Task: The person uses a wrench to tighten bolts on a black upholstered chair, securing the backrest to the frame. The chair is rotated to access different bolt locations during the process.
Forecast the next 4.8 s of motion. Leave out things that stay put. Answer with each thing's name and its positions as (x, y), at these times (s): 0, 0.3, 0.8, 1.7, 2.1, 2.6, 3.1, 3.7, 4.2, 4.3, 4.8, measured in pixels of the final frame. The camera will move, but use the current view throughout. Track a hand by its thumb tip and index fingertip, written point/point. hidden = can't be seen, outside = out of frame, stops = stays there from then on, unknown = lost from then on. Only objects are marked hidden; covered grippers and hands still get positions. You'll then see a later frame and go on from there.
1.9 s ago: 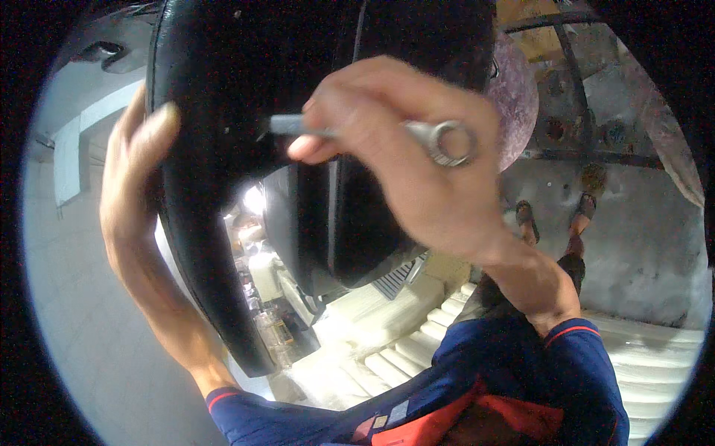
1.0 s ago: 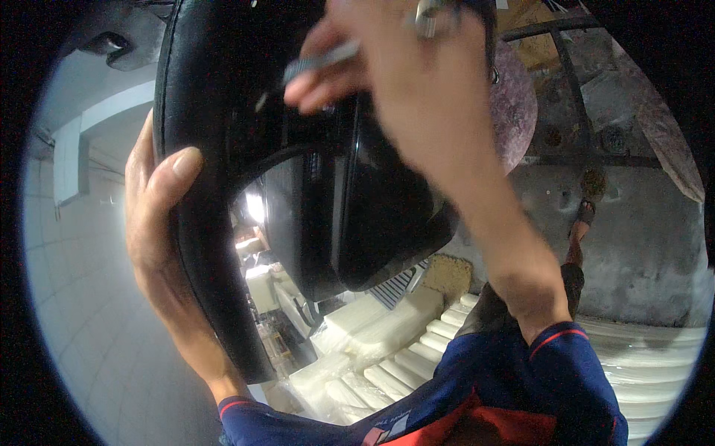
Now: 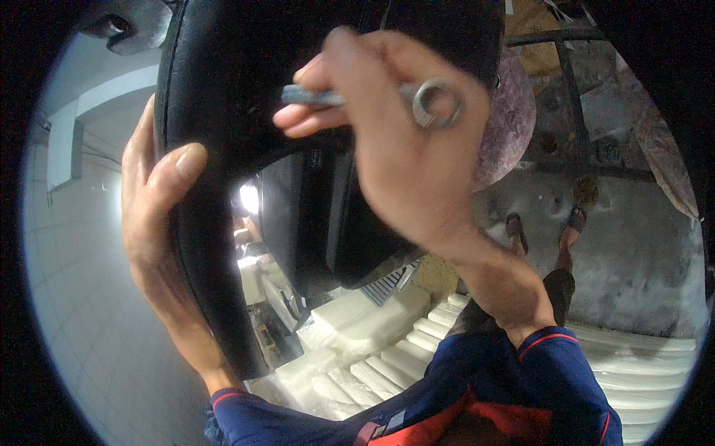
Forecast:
silver combination wrench: (352, 98) (333, 225) (386, 149) (456, 231) (418, 225) (330, 165) (289, 91) (307, 117) (315, 108) (308, 76) (289, 104)
black upholstered barber chair: (313, 139) (326, 93) (287, 83) (273, 150) stops
left hand: (187, 135)/(199, 84) (206, 164)/(219, 85) (199, 149)/(217, 76) (314, 391)/(279, 349) (395, 229)/(398, 209) (279, 152)/(287, 105) (244, 129)/(254, 77) (279, 130)/(256, 97) (260, 217)/(242, 94) (231, 262)/(231, 83) (194, 315)/(222, 90)
right hand: (328, 46)/(318, 95) (274, 158)/(282, 158) (308, 80)/(307, 118) (398, 216)/(437, 241) (419, 250)/(433, 226) (342, 187)/(357, 211) (295, 105)/(288, 105) (304, 116)/(308, 126) (311, 128)/(322, 141) (318, 80)/(328, 100) (297, 111)/(314, 132)

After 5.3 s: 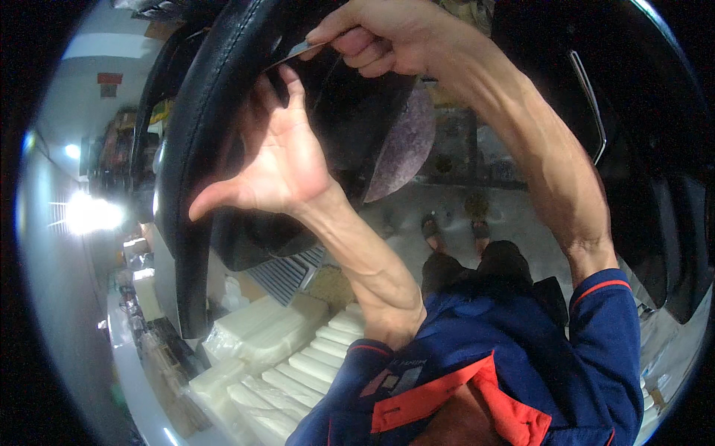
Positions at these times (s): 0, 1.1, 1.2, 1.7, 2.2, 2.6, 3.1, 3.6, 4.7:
silver combination wrench: (299, 50) (288, 115) (281, 115) (288, 95) (294, 86) (337, 22) hidden hidden (335, 20)
left hand: (198, 220)/(215, 75) (203, 191)/(227, 82) (203, 194)/(223, 89) (207, 201)/(232, 89) (199, 194)/(242, 80) (275, 50)/(292, 12) (251, 64)/(313, 5) (258, 70)/(318, 10) (268, 79)/(292, 13)
right hand: (310, 33)/(310, 52) (282, 125)/(291, 123) (279, 128)/(282, 129) (299, 106)/(291, 120) (297, 101)/(294, 119) (338, 40)/(328, 54) (299, 93)/(309, 73) (302, 28)/(294, 19) (338, 37)/(349, 45)

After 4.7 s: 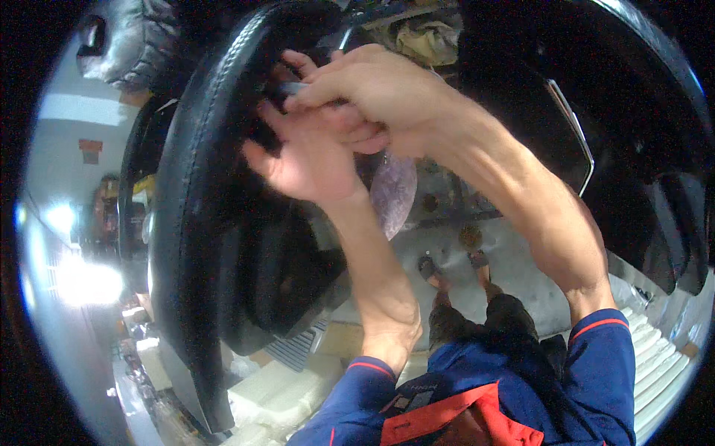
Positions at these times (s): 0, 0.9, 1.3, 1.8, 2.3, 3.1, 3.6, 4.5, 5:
silver combination wrench: (295, 88) (418, 277) (403, 344) (418, 361) (425, 371) (262, 369) (238, 361) (205, 327) (150, 301)
black upholstered barber chair: (251, 206) (275, 188) (269, 149) (249, 183) (239, 192) (229, 234) (202, 254) (169, 287) (151, 300)
left hand: (237, 160)/(250, 82) (250, 339)/(243, 337) (268, 318)/(263, 317) (314, 345)/(306, 346) (333, 347)/(327, 342) (191, 302)/(194, 293) (117, 271)/(127, 247) (153, 337)/(138, 307) (160, 330)/(141, 305)
right hand: (301, 107)/(315, 115) (417, 283)/(413, 280) (401, 358)/(398, 350) (415, 372)/(414, 362) (422, 381)/(420, 374) (262, 374)/(262, 369) (236, 363)/(233, 357) (207, 325)/(205, 313) (157, 313)/(157, 299)

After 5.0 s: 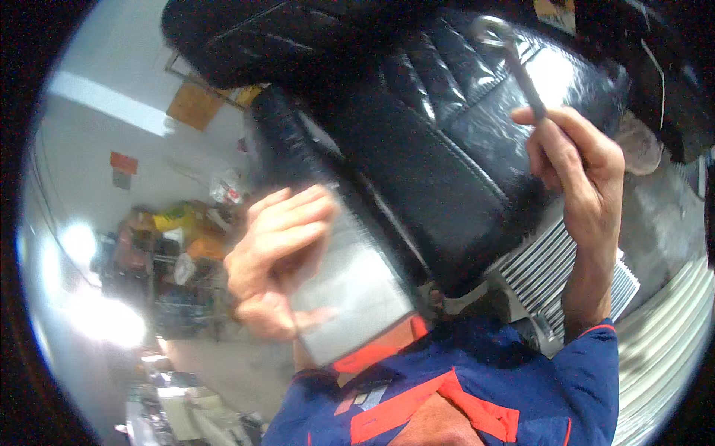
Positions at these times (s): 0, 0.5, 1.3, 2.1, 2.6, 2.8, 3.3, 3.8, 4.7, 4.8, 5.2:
silver combination wrench: (528, 89) (473, 202) (426, 277) (505, 301) (335, 244) (324, 230) (364, 269) (265, 275) (465, 294) (487, 276) (507, 275)
black upholstered barber chair: (441, 145) (277, 165) (400, 130) (363, 165) (358, 152) (369, 132) (348, 114) (343, 143) (390, 171) (396, 168) (450, 189)
left hand: (335, 318)/(308, 225) (341, 324)/(334, 238) (255, 140)/(293, 75) (279, 168)/(313, 102) (269, 131)/(288, 69) (264, 124)/(281, 66) (256, 117)/(278, 60) (267, 124)/(288, 63) (277, 158)/(318, 83) (273, 159)/(315, 80) (289, 164)/(316, 84)
right hand: (538, 122)/(511, 111) (269, 37)/(285, 17) (416, 270)/(432, 274) (491, 284)/(490, 297) (316, 259)/(314, 243) (318, 243)/(321, 233) (347, 252)/(361, 250) (267, 251)/(271, 246) (457, 285)/(464, 281) (477, 273)/(493, 271) (499, 271)/(525, 274)

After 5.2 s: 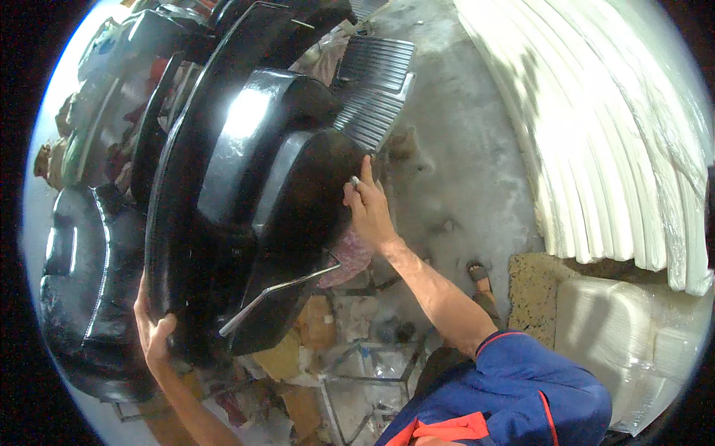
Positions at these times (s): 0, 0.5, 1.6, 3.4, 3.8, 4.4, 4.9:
silver combination wrench: (356, 184) (366, 286) (209, 346) (208, 343) (206, 336) (200, 347) (207, 346)
black upholstered barber chair: (235, 212) (210, 269) (201, 284) (207, 305) (203, 295) (200, 295) (202, 289)
left hand: (169, 320)/(144, 274) (163, 311)/(143, 266) (135, 274)/(139, 260) (166, 307)/(146, 275) (155, 297)/(133, 261) (159, 303)/(138, 260) (152, 292)/(134, 252)
right hand: (346, 191)/(362, 166) (359, 273)/(360, 276) (211, 350)/(201, 347) (213, 363)/(203, 352) (206, 354)/(200, 344) (196, 354)/(188, 342) (207, 358)/(201, 354)

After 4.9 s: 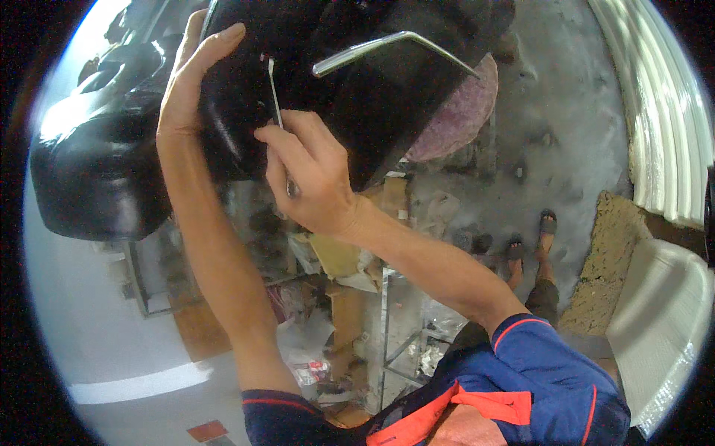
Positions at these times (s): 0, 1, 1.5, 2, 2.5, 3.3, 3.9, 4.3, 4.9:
silver combination wrench: (280, 125) (282, 116) (281, 116) (276, 108) (281, 116) (283, 122) (291, 114) (306, 111) (285, 124)
black upholstered barber chair: (296, 61) (295, 67) (295, 67) (292, 61) (301, 63) (299, 67) (252, 78) (292, 61) (295, 73)
left hand: (223, 32)/(208, 19) (223, 27)/(222, 18) (223, 26)/(227, 22) (217, 36)/(228, 37) (226, 27)/(210, 15) (221, 32)/(226, 28) (225, 30)/(233, 16) (231, 27)/(231, 14) (218, 30)/(232, 26)
right hand: (271, 156)/(265, 130) (275, 140)/(267, 128) (272, 142)/(267, 131) (259, 118)/(257, 111) (264, 141)/(264, 133) (281, 138)/(273, 110) (266, 96)/(268, 95) (294, 102)/(282, 90) (274, 136)/(271, 110)

